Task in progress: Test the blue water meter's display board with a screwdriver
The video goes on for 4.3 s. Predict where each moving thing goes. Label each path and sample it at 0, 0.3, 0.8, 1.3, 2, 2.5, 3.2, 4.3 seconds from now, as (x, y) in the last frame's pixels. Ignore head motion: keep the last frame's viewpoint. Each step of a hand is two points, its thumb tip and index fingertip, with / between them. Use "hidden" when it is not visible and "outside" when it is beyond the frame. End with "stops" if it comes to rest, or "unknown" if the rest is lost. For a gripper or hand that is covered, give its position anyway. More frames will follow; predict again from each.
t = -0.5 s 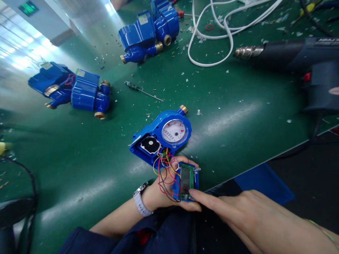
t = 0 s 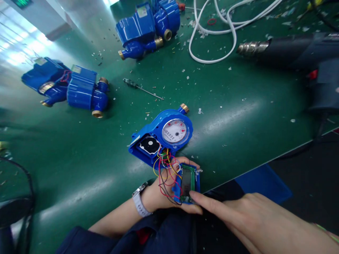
black-handled screwdriver: hidden hidden hidden hidden hidden (208, 198) (196, 199) (211, 130)
left hand: (198, 213)/(192, 164) (195, 203)/(190, 165) (175, 172)/(189, 164) (196, 211)/(191, 164) (176, 166)/(188, 164) (198, 216)/(187, 161) (198, 214)/(185, 160) (193, 230)/(190, 150)
right hand: (240, 220)/(194, 197) (236, 222)/(191, 196) (235, 225)/(191, 198) (214, 214)/(189, 187) (223, 219)/(187, 193) (220, 205)/(196, 192) (241, 226)/(197, 198) (221, 136)/(211, 126)

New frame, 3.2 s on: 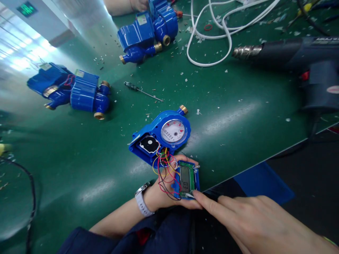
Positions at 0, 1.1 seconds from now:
black-handled screwdriver: (195, 197) (209, 130)
left hand: (197, 213)/(184, 160) (192, 227)/(188, 149)
right hand: (239, 222)/(195, 196) (218, 136)/(208, 126)

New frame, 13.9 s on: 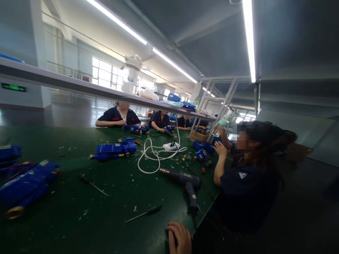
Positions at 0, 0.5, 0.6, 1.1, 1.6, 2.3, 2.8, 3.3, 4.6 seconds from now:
blue water meter with open housing: (28, 185) (28, 185) (28, 185) (28, 185) (28, 185) (28, 185) (28, 185) (33, 184) (66, 206)

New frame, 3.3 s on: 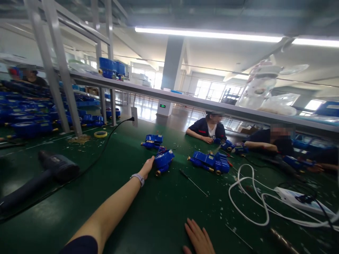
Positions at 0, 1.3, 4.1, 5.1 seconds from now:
blue water meter with open housing: (164, 161) (175, 189) (169, 201) (169, 201)
left hand: (154, 156)/(154, 158) (166, 187)/(167, 180) outside outside
right hand: (184, 243)/(182, 222) (223, 212)/(216, 220) unknown

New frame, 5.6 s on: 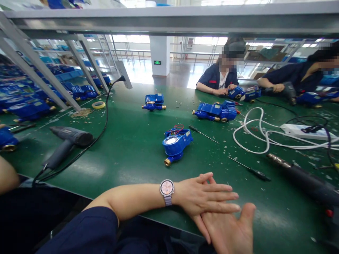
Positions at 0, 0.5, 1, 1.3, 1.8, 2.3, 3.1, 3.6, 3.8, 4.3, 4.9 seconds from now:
blue water meter with open housing: (176, 144) (176, 144) (176, 144) (178, 143) (177, 144) (185, 146) (193, 169) stops
left hand: (213, 231)/(234, 208) (210, 215)/(232, 210) (193, 191)/(193, 155) (177, 157)/(168, 136) (167, 139)/(164, 137) (180, 152)/(173, 138) (180, 171)/(187, 156) stops
right hand: (252, 198)/(212, 181) (259, 207)/(216, 189) (265, 206)/(215, 188) (250, 200)/(213, 185) (227, 203)/(217, 196) (236, 192)/(223, 201) (221, 154)/(213, 155) (210, 148)/(206, 148) (212, 147)/(210, 145) (215, 150)/(213, 149) (214, 154)/(210, 153)

